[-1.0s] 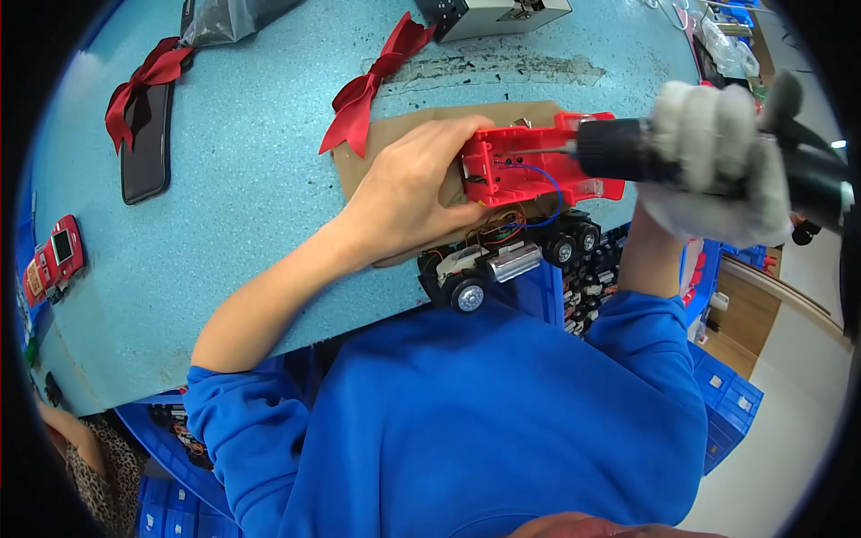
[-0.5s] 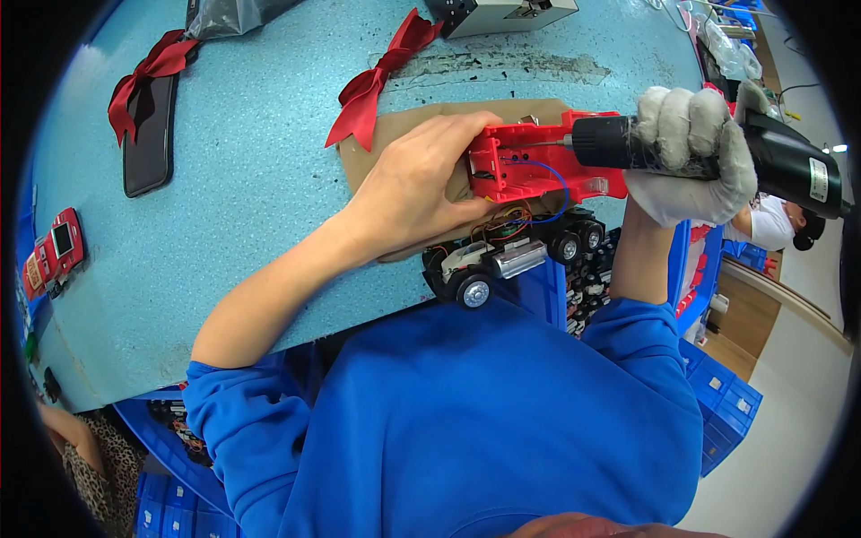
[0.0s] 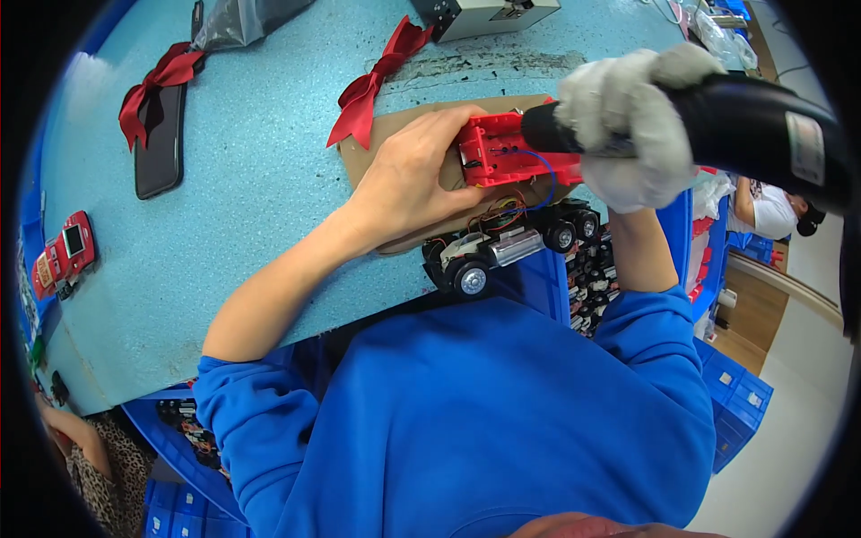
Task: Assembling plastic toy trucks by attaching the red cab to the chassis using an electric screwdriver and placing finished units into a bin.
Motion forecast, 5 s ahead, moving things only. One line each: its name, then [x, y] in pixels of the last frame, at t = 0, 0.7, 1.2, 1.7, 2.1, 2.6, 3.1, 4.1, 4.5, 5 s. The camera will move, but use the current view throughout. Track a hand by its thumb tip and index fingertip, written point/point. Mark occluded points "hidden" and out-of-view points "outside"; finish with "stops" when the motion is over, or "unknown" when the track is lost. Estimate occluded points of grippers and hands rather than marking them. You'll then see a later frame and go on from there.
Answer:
black electric screwdriver: [666, 124] [621, 108] [612, 152] [612, 152] [612, 152] [612, 152] [612, 152] [612, 152] [612, 152] [660, 127]
red toy truck cab: [522, 152] [548, 162] [474, 383] [106, 317] [83, 310] stops
black wheeled toy truck chassis: [509, 245] [509, 245] [482, 357] [192, 306] [151, 313] [151, 313] [151, 313] hidden hidden hidden
black wheeled toy truck chassis: hidden hidden hidden hidden hidden hidden [682, 313] [519, 239] stops
red toy truck cab: hidden [708, 185] [708, 185] [708, 185] [708, 185] [708, 185] [708, 185] [713, 166] [696, 116] [588, 150]
left hand: [483, 187]/[487, 117] [504, 187]/[487, 106] [418, 301]/[469, 256] [148, 304]/[141, 271] [274, 287]/[302, 239] [408, 277]/[447, 260] [643, 302]/[636, 244] [470, 104]/[482, 95] [405, 118]/[427, 95] [505, 140]/[514, 128]
right hand: [656, 99]/[674, 58] [609, 98]/[620, 86] [513, 264]/[528, 257] [474, 279]/[483, 269] [556, 247]/[580, 233] [563, 279]/[595, 259] [691, 328]/[742, 304] [655, 134]/[669, 102] [691, 96]/[704, 72] [576, 182]/[593, 85]

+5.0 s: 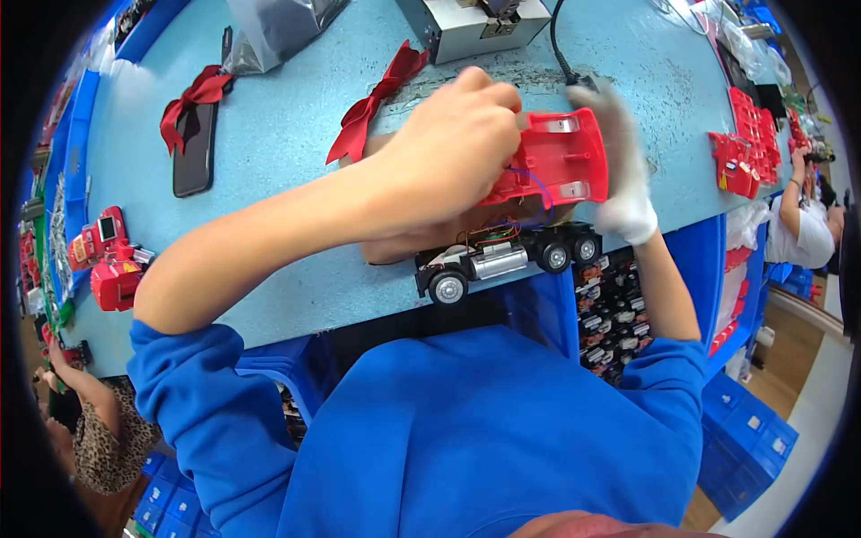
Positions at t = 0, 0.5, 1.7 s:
black electric screwdriver: [670, 138] [718, 107] [693, 177]
left hand: [491, 157]/[500, 145] [482, 172]/[490, 162] [494, 170]/[502, 156]
right hand: [569, 200]/[586, 95] [736, 76]/[715, 56] [775, 173]/[743, 193]

